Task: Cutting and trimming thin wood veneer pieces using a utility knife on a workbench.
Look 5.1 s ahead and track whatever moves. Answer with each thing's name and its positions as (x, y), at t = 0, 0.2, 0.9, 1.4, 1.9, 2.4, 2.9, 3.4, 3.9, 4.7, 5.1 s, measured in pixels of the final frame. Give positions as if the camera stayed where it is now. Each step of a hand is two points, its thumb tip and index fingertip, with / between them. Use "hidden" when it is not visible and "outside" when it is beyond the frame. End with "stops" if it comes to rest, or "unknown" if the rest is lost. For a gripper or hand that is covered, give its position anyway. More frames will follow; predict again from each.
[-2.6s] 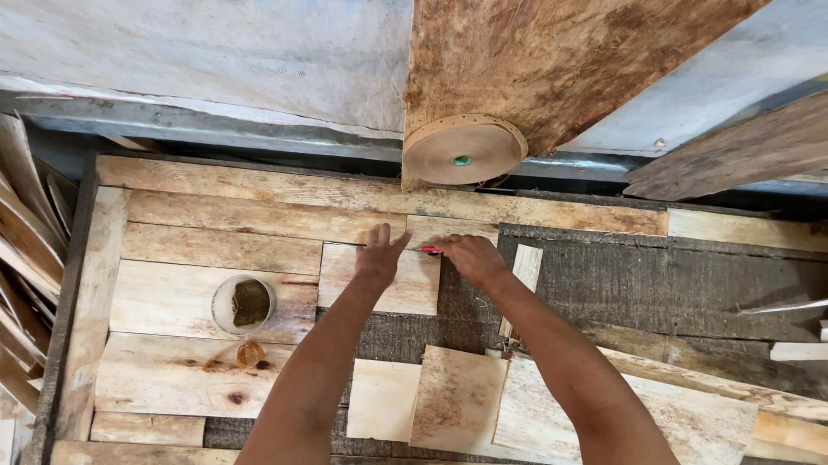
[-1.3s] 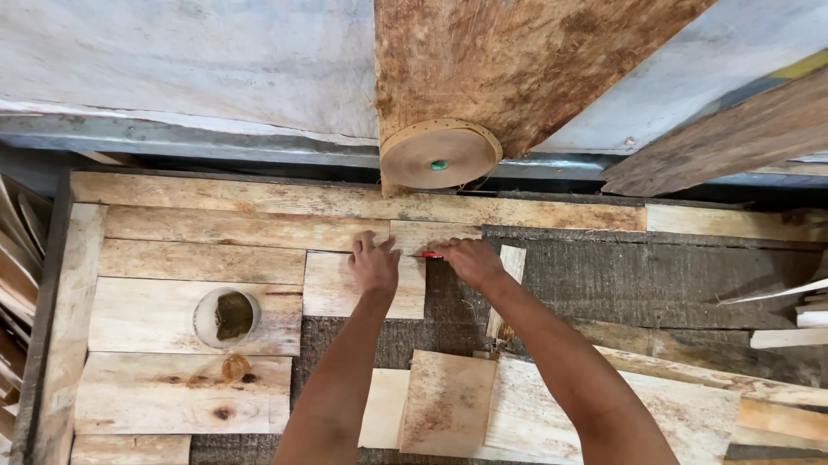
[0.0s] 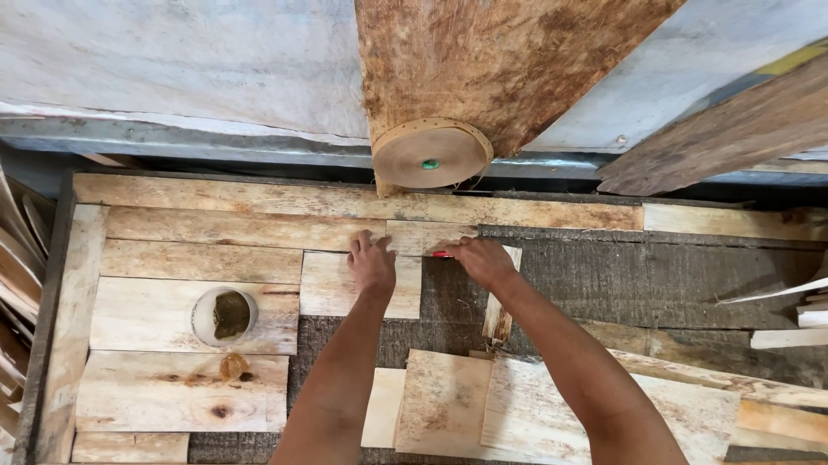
red utility knife: (441, 253) (446, 254) (461, 253) (469, 254) (477, 253) (482, 256) (502, 258) (453, 255) (450, 256) (459, 254) (467, 254)
right hand: (470, 254)/(445, 244) (472, 253)/(452, 246) (485, 255)/(461, 243) (496, 253)/(468, 242) (500, 256)/(479, 248) (509, 259)/(485, 249) (518, 261)/(507, 252) (468, 256)/(455, 249) (464, 259)/(451, 250) (480, 254)/(461, 246) (488, 256)/(467, 244)

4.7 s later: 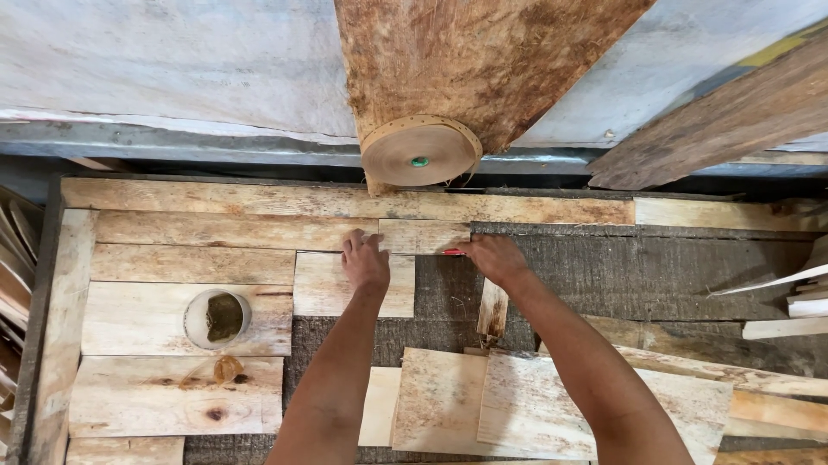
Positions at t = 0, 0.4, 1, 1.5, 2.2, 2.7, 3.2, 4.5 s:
red utility knife: (454, 251) (462, 251) (477, 253) (488, 254) (492, 269) (469, 284) (486, 289) (486, 289)
left hand: (388, 255)/(382, 239) (388, 255)/(382, 239) (389, 256)/(383, 240) (388, 256)/(382, 239) (392, 262)/(384, 240) (392, 261)/(383, 239) (384, 265)/(381, 242) (366, 282)/(361, 264)
right hand: (475, 251)/(456, 243) (482, 253)/(462, 241) (496, 256)/(478, 246) (506, 253)/(491, 246) (498, 277)/(489, 266) (475, 288)/(476, 279) (445, 262)/(442, 255) (432, 287)/(431, 286)

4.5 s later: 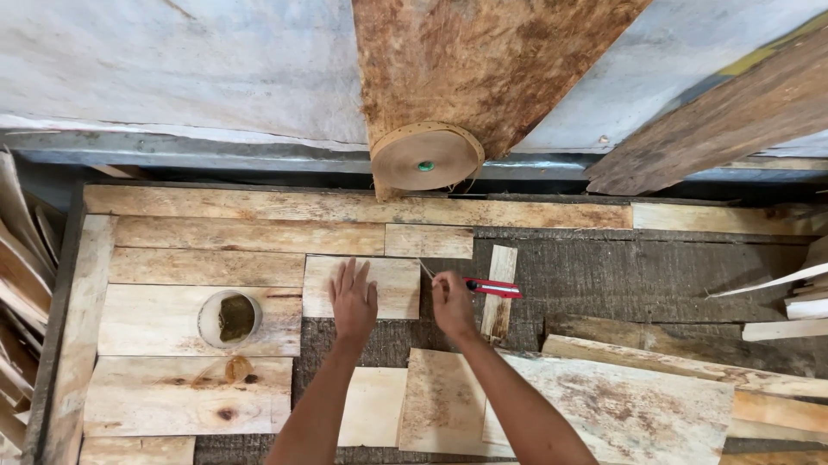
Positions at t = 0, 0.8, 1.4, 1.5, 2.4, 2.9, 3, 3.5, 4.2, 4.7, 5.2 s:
red utility knife: (490, 287) (490, 287) (490, 287) (490, 287) (490, 287) (505, 273) (527, 271) (518, 289) (435, 309) (478, 343) (484, 405)
narrow veneer strip with dark end: (498, 293) (498, 293) (498, 293) (498, 293) (498, 293) (498, 293) (498, 293) (503, 286) (409, 307) (451, 335) (456, 407)
thin veneer sliver: (427, 270) (410, 289) (405, 286) (404, 285) (422, 303) (416, 323) (416, 324) (416, 329) hidden hidden hidden
left hand: (372, 281)/(367, 263) (382, 305)/(364, 276) (382, 307)/(364, 276) (381, 307)/(364, 276) (432, 304)/(434, 305) (425, 322)/(425, 318) (424, 323)/(425, 317) (426, 328)/(427, 323) (400, 325)/(410, 322) (401, 406)/(403, 394) outside
right hand: (436, 285)/(435, 284) (420, 292)/(420, 289) (418, 294)/(418, 291) (418, 294)/(418, 291) (470, 299)/(472, 290) (511, 284)/(508, 284) (525, 284)/(529, 279) (501, 297)/(512, 305) (417, 321)/(426, 324) (460, 348)/(464, 352) (467, 410)/(470, 410)

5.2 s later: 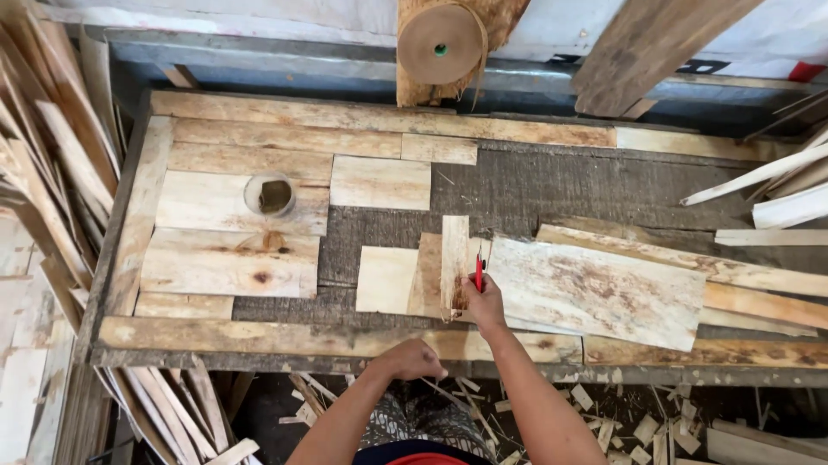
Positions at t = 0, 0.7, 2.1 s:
red utility knife: (479, 274) (394, 269) (462, 263)
narrow veneer strip with dark end: (454, 265) (363, 250) (300, 158)
left hand: (443, 374)/(436, 375) (357, 282)/(361, 283) (392, 269)/(393, 270)
right hand: (464, 278)/(467, 280) (379, 280)/(381, 277) (443, 260)/(443, 274)

